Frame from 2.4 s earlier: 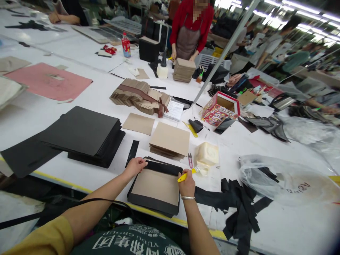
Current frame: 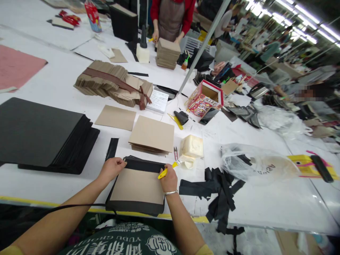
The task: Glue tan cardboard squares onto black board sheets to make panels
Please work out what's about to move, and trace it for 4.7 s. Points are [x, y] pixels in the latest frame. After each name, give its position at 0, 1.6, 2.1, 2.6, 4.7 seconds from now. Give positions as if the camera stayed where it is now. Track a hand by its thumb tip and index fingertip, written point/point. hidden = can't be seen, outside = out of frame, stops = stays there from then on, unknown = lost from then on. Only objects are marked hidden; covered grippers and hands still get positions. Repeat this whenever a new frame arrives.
yellow glue brush: [166, 171] hidden [180, 196] [180, 198] [178, 122]
black board sheet: [35, 131] [20, 131] [74, 154] [118, 172] [134, 208]
left hand: [127, 162]/[123, 167] outside unknown

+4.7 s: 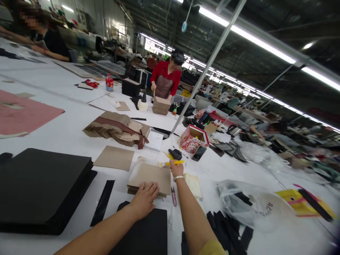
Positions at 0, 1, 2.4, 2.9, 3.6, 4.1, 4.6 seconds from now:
yellow glue brush: [173, 163] [201, 234] [184, 252] [173, 236] [170, 231] [170, 231] [168, 227]
tan cardboard square: [151, 177] [153, 179] [138, 254] [135, 244] [134, 238] stops
left hand: [156, 206]/[160, 189] [154, 193]/[154, 186] outside [107, 242]/outside [111, 240]/[100, 254] [111, 240]/[100, 254] [108, 238]/[100, 250]
right hand: [171, 160]/[169, 163] [198, 227]/[194, 216] [174, 248]/[178, 242] [164, 233]/[169, 230] [165, 229]/[168, 226] [165, 229]/[168, 225] [162, 228]/[166, 223]

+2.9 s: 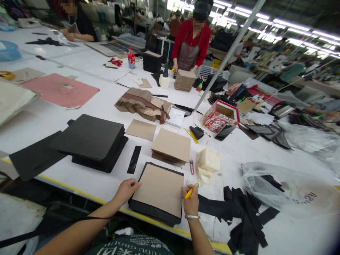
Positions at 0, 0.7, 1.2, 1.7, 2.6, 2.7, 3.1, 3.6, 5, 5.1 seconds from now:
yellow glue brush: [191, 191] [189, 188] [189, 188] [187, 186] [187, 185] [182, 184] [172, 190] [162, 171] [213, 219] [215, 221]
black fabric strip: [214, 208] [214, 208] [214, 208] [214, 208] [214, 208] [214, 208] [214, 208] [214, 208] [206, 207] [208, 207]
left hand: [141, 182]/[135, 189] [143, 182]/[137, 189] [143, 182]/[137, 189] [141, 181]/[136, 186] [144, 184]/[138, 181] [149, 185]/[148, 175] [156, 198]/[161, 183] [152, 205]/[162, 197] stops
right hand: [184, 187]/[188, 187] [185, 186]/[187, 184] [184, 186]/[187, 184] [181, 185]/[185, 182] [184, 187]/[186, 182] [181, 186]/[181, 179] [169, 189]/[170, 182] [158, 167]/[157, 168] [209, 215]/[209, 212] [211, 216]/[212, 213]

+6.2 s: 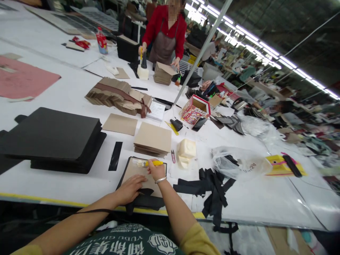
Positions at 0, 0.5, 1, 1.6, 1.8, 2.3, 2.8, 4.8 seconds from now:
yellow glue brush: [152, 164] [180, 173] [168, 178] [172, 171] [170, 169] [170, 169] [168, 169] [185, 184]
black fabric strip: [146, 191] [149, 180] [152, 185] [150, 165] [150, 164] [150, 164] [150, 164] [165, 168]
black board sheet: [52, 133] [52, 133] [52, 133] [52, 133] [52, 133] [52, 133] [52, 133] [131, 174]
left hand: [137, 193]/[143, 192] [148, 188]/[149, 187] [150, 195]/[148, 197] [137, 161]/[132, 166] [136, 160]/[131, 165] [137, 160]/[131, 166] [136, 159]/[130, 165] [114, 177]/[113, 176]
right hand: [150, 160]/[149, 162] [174, 171]/[172, 167] [160, 179]/[163, 177] [167, 168]/[170, 167] [166, 166]/[168, 165] [167, 167]/[168, 165] [166, 168]/[168, 164] [183, 181]/[181, 179]

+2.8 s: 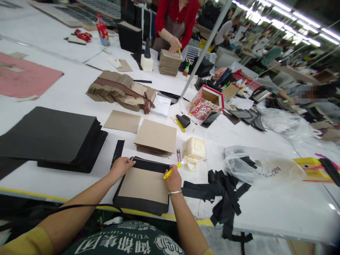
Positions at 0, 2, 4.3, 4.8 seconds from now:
yellow glue brush: [171, 172] [189, 190] [203, 170] [211, 176]
black fabric strip: [151, 166] [167, 171] hidden hidden
black board sheet: [48, 133] [130, 176] [148, 187] [148, 187]
left hand: [136, 161]/[130, 167] [107, 184]/[108, 182] unknown
right hand: [169, 171]/[171, 167] [188, 188]/[185, 184] [198, 168]/[196, 168] [205, 172]/[202, 173]

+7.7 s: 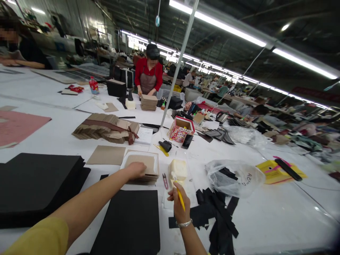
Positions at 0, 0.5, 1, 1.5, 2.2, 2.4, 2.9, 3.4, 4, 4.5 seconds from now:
yellow glue brush: [180, 196] [158, 183] [162, 200] [165, 217] [160, 210] [161, 210] [161, 210] [161, 208] stops
tan cardboard square: [141, 163] [129, 154] [133, 194] [132, 218] [130, 215] stops
left hand: [143, 174]/[143, 172] [117, 163]/[114, 163] [94, 198]/[97, 192] [103, 225]/[101, 233] [104, 219]/[98, 230] [105, 220]/[98, 232] [109, 219]/[101, 232] stops
right hand: [175, 189]/[174, 183] [153, 179]/[154, 181] unknown

